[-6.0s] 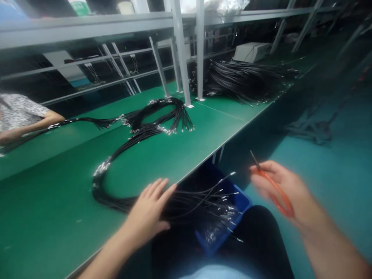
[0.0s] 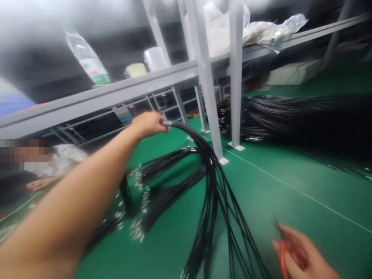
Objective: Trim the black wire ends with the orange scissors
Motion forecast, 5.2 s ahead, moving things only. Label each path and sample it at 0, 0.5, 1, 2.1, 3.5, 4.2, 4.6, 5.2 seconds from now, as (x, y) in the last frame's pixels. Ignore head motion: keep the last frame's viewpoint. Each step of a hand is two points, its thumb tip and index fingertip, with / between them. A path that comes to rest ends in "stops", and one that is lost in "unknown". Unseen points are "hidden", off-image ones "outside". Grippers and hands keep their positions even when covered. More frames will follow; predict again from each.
taped bundle of black wires: (174, 128) (71, 160) outside outside outside outside outside outside

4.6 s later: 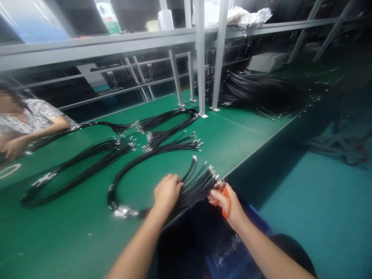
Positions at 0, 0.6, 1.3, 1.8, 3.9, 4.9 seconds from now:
orange scissors: (224, 199) (250, 210) (262, 232) (266, 235) hidden (251, 231)
left hand: (180, 182)/(179, 185) (199, 201)/(199, 203) (207, 200)/(209, 201) (230, 224)/(234, 226) (235, 233)/(237, 240) (222, 211)/(225, 218)
right hand: (210, 189)/(215, 188) (232, 200)/(236, 197) (242, 218)/(244, 213) (244, 219)/(250, 207) unknown

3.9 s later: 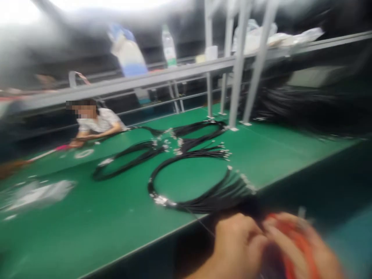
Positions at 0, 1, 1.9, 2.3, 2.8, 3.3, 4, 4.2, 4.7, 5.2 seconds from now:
orange scissors: hidden (285, 238) (284, 235) (284, 232) (284, 237) (273, 241) (275, 243) (276, 244) (277, 240) (279, 237)
left hand: (265, 240)/(268, 248) (253, 212)/(255, 220) (251, 218)/(250, 217) (253, 223)/(250, 228) (251, 220)/(247, 226) (251, 213)/(249, 212) (257, 217)/(264, 212) (257, 217)/(254, 216) (243, 213)/(255, 207) (255, 219)/(256, 222)

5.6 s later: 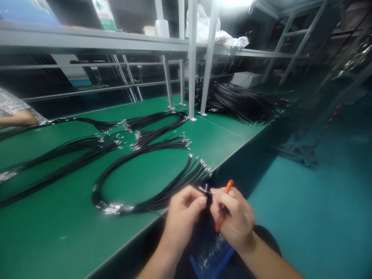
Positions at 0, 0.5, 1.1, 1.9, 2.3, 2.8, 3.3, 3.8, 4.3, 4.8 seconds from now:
orange scissors: (224, 206) (227, 204) (226, 206) (223, 200) (231, 205) (222, 230) (223, 228) (227, 235) (226, 228) (246, 221)
left hand: (206, 197)/(203, 206) (209, 199)/(206, 203) (198, 190)/(200, 189) (208, 201)/(208, 199) (201, 195)/(201, 196) (201, 197)/(199, 197) (206, 200)/(205, 200) (206, 198)/(205, 198) (205, 200)/(207, 201) (216, 212)/(220, 214)
right hand: (215, 200)/(214, 197) (213, 192)/(217, 190) (215, 197)/(217, 195) (211, 201)/(208, 200) (221, 202)/(221, 190) (204, 226)/(211, 220) (204, 216)/(212, 215) (207, 229)/(216, 228) (207, 220)/(215, 218) (226, 208)/(233, 208)

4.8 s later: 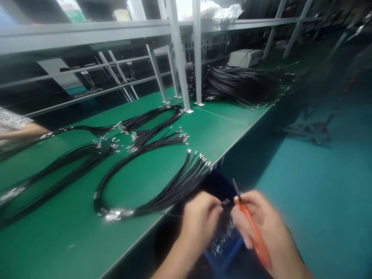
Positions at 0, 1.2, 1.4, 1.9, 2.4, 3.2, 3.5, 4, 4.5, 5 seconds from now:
orange scissors: (249, 221) (246, 203) (244, 202) (242, 204) (246, 198) (239, 209) (236, 213) (237, 208) (233, 205) (235, 199)
left hand: (218, 210)/(222, 212) (222, 197)/(226, 197) (222, 200)/(221, 202) (222, 201)/(223, 207) (226, 196)/(227, 201) (222, 204)/(222, 205) (222, 199)/(220, 205) (218, 199)/(216, 203) (205, 195)/(212, 193) (216, 200)/(215, 204)
right hand: (226, 209)/(235, 207) (231, 193)/(238, 181) (229, 193)/(237, 181) (225, 193)/(236, 183) (231, 185)/(240, 177) (226, 196)/(232, 189) (221, 200)/(229, 190) (223, 198)/(228, 189) (222, 192)/(226, 185) (220, 185)/(226, 179)

